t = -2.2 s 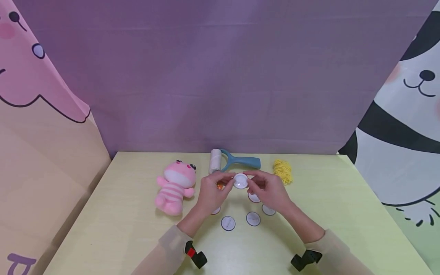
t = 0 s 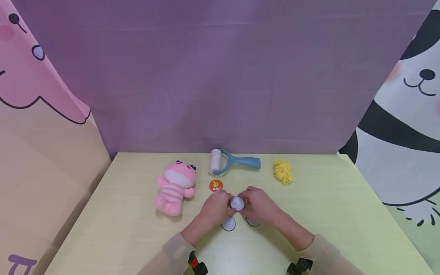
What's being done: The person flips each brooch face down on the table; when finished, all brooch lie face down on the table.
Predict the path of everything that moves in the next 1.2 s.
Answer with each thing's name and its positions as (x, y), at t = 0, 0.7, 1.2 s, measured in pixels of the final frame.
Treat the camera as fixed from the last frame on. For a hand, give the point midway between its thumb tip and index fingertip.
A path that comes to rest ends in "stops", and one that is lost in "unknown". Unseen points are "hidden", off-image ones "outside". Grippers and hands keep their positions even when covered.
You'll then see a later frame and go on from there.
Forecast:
left hand: (244, 204) (243, 202) (227, 183)
right hand: (247, 203) (246, 202) (240, 186)

